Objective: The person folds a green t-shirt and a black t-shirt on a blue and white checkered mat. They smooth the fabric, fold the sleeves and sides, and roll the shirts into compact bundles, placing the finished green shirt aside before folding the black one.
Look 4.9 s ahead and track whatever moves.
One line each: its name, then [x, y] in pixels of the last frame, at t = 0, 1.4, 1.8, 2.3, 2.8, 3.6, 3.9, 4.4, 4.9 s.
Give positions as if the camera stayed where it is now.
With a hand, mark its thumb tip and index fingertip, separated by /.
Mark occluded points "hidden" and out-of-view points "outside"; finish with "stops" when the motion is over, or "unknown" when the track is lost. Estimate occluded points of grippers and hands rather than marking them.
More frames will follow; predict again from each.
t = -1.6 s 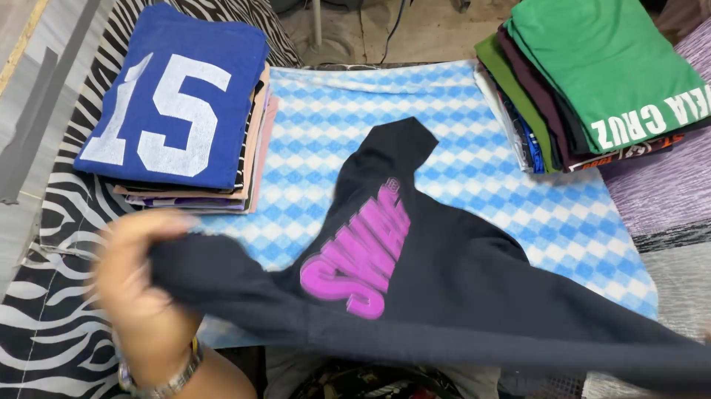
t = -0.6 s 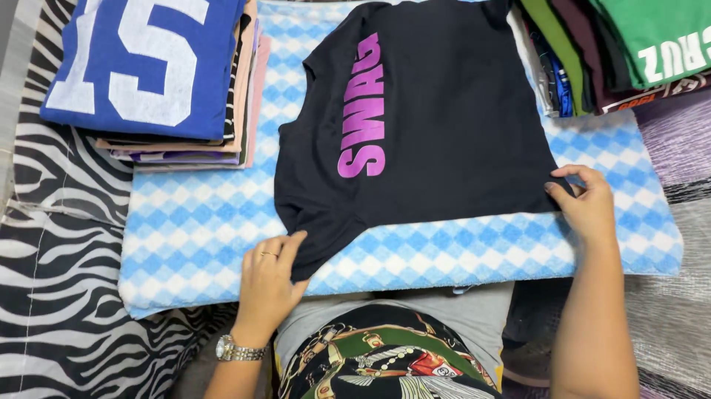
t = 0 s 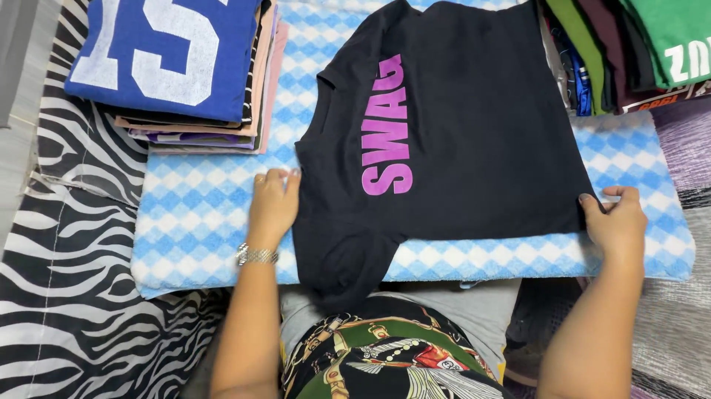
black t-shirt with pink SWAG print: [439, 139] [418, 152] [418, 157] [416, 148] [418, 144] [423, 148] [412, 146] stops
left hand: [296, 174]/[287, 177] [283, 69]/[275, 54] [363, 103]/[349, 87] [327, 174]/[320, 164] [336, 309]/[333, 297] [326, 343]/[327, 321] [284, 268]/[267, 260] [281, 249]/[268, 232] [269, 227]/[252, 221]
right hand: [582, 202]/[607, 197] [479, 82]/[492, 63] [464, 93]/[476, 73] [468, 136]/[472, 116] [362, 319]/[353, 284] [397, 331]/[387, 307] [536, 208]/[553, 205] [565, 202]/[570, 220] [563, 199]/[588, 198]

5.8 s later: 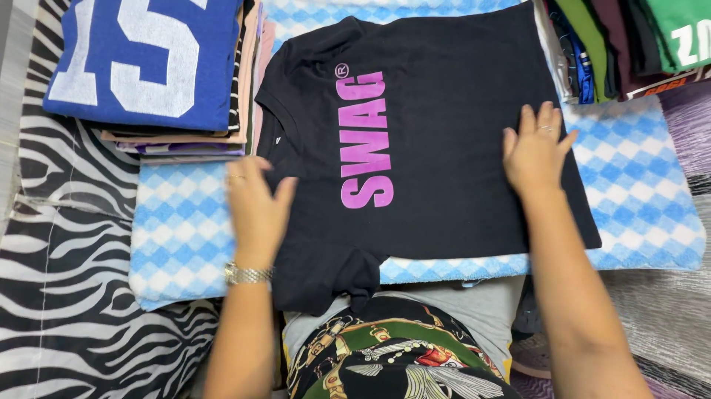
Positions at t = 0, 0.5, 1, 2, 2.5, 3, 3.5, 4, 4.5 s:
left hand: [294, 184]/[272, 173] [366, 216]/[346, 175] [307, 209]/[278, 172] [352, 142]/[333, 107] [302, 126]/[287, 94] [308, 38]/[302, 21] [297, 8]/outside [393, 78]/[381, 45] [338, 50]/[328, 21]
right hand: [499, 133]/[514, 105] [439, 207]/[448, 171] [553, 189]/[584, 168] [418, 142]/[425, 110] [522, 128]/[543, 99] [482, 36]/[490, 10] [496, 26]/[511, 9] [409, 66]/[411, 41] [485, 44]/[499, 20]

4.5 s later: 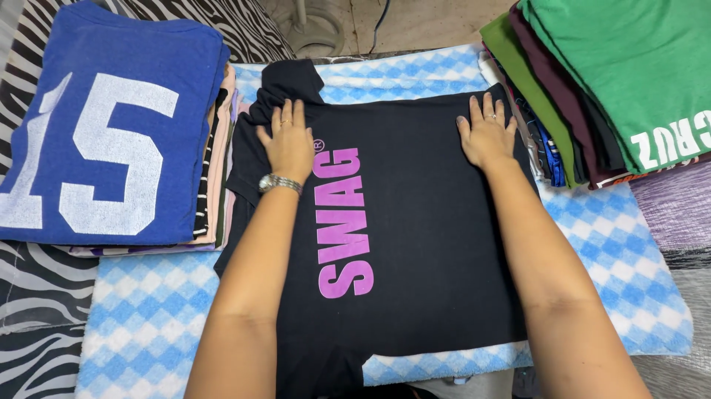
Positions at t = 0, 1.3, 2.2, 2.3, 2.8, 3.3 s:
left hand: [314, 131]/[303, 104] [371, 141]/[363, 107] [339, 161]/[311, 127] [354, 176]/[328, 143] [298, 173]/[261, 145] [369, 243]/[356, 204]
right hand: [460, 121]/[471, 98] [429, 119]/[451, 84] [406, 156]/[422, 122] [372, 178]/[381, 144] [460, 184]/[468, 153] [381, 238]/[385, 203]

